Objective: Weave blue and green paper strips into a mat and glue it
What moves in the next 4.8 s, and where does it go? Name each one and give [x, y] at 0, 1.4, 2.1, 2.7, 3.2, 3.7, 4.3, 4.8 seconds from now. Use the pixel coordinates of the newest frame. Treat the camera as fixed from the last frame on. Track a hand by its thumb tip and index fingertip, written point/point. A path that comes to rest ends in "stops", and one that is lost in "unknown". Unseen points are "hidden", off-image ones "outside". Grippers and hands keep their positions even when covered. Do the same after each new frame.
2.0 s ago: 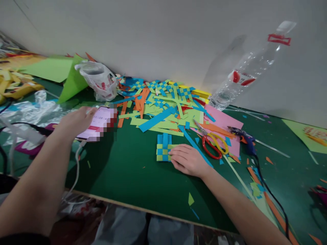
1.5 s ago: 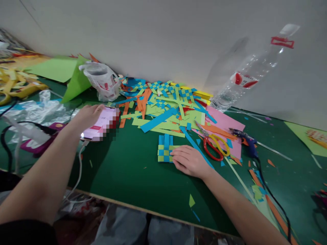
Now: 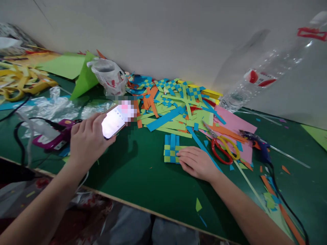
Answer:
smartphone with lit screen: [117, 120] [136, 135] [132, 135] [129, 133] [109, 117] stops
left hand: [113, 132]/[104, 114] [134, 152]/[124, 139] [130, 152]/[121, 149] [126, 148]/[113, 143] [111, 128]/[96, 122] [135, 136]/[127, 124] [172, 163]/[173, 143] [161, 144]/[161, 143]
right hand: [180, 162]/[178, 161] [180, 162]/[177, 161] [180, 162]/[177, 160] [180, 162]/[177, 160] [180, 161]/[178, 161] [180, 161]/[178, 161] [180, 159]/[180, 148] [177, 166]/[180, 148]

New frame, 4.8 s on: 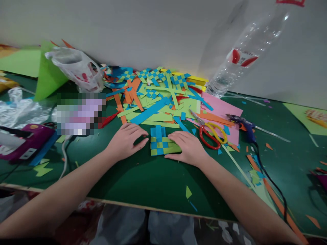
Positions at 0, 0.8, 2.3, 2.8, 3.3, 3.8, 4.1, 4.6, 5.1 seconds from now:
blue and green woven paper mat: [160, 143] [162, 143] [162, 139] [164, 137] [166, 121] [162, 115] [162, 120] [160, 132] [158, 132]
left hand: [145, 137]/[146, 137] [155, 154]/[154, 138] [150, 143]/[160, 140] [155, 136]/[160, 136] [160, 123]/[159, 124] [159, 124]/[159, 123] [162, 129]/[161, 120] [159, 128]/[156, 125] [157, 127]/[157, 126]
right hand: [165, 157]/[167, 139] [165, 155]/[167, 140] [167, 150]/[167, 148] [179, 142]/[174, 130] [180, 135]/[177, 127] [168, 129]/[171, 126] [171, 130]/[172, 126] [169, 137]/[169, 137] [168, 137]/[169, 140]

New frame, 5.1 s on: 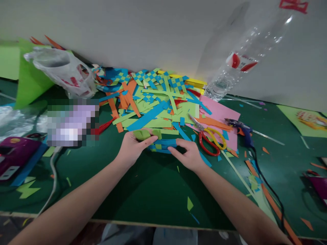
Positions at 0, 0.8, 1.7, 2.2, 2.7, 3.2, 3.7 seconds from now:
blue and green woven paper mat: [157, 142] [156, 140] [159, 141] [159, 137] [159, 133] stops
left hand: [157, 137]/[156, 136] [157, 134]/[155, 129] [160, 136]/[159, 128] [161, 141]/[159, 128] [165, 143]/[161, 134] [164, 139]/[161, 132] [164, 142]/[161, 134]
right hand: [169, 148]/[169, 150] [172, 145]/[172, 146] [173, 142]/[171, 145] [170, 145]/[169, 144] [172, 144]/[174, 146] [174, 142]/[173, 143] [175, 142]/[174, 143]

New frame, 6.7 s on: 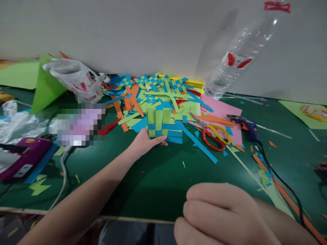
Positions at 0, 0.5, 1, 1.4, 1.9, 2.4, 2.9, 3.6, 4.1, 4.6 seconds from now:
blue and green woven paper mat: [162, 127] [162, 127] [161, 125] [159, 123] [163, 120] [158, 126] [156, 127] [159, 124] stops
left hand: [168, 137]/[165, 135] [168, 136]/[165, 136] [169, 136]/[165, 136] [164, 127]/[162, 127] [163, 120]/[162, 118] [160, 121]/[157, 119] [159, 121]/[156, 118] [154, 118]/[153, 121] stops

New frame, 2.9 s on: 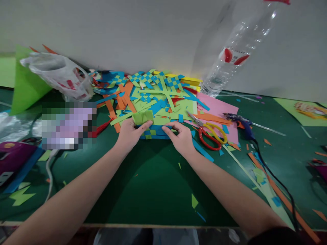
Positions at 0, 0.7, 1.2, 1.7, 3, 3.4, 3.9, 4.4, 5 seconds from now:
right hand: [163, 127]/[163, 128] [163, 125]/[163, 125] [163, 126]/[164, 124] [164, 125]/[164, 124] [163, 128]/[161, 126] [161, 129]/[158, 128] [161, 131]/[158, 128] [159, 132]/[156, 131] [157, 134]/[159, 129]

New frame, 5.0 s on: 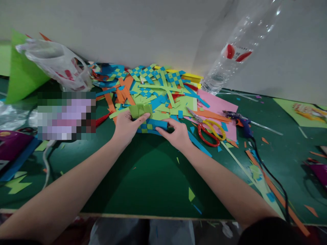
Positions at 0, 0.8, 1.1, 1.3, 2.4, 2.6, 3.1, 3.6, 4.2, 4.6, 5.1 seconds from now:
blue and green woven paper mat: [148, 120] [152, 109] [152, 109] [150, 111] [150, 111] [150, 110] [151, 110] [151, 108] [153, 112] [151, 109] [149, 114]
left hand: [150, 113]/[147, 111] [157, 124]/[152, 114] [156, 124]/[151, 113] [157, 125]/[154, 120] [156, 124]/[152, 119] [156, 123]/[152, 118] [156, 122]/[151, 119] [154, 121]/[150, 115] [155, 122]/[151, 117] [155, 122]/[151, 116] [152, 117]/[150, 112]
right hand: [156, 128]/[158, 124] [161, 121]/[166, 126] [161, 121]/[164, 124] [161, 121]/[164, 124] [160, 122]/[163, 127] [161, 122]/[167, 128] [161, 120]/[169, 127] [160, 122]/[166, 128] [164, 118]/[164, 120] [162, 119]/[166, 125] [160, 121]/[160, 124]

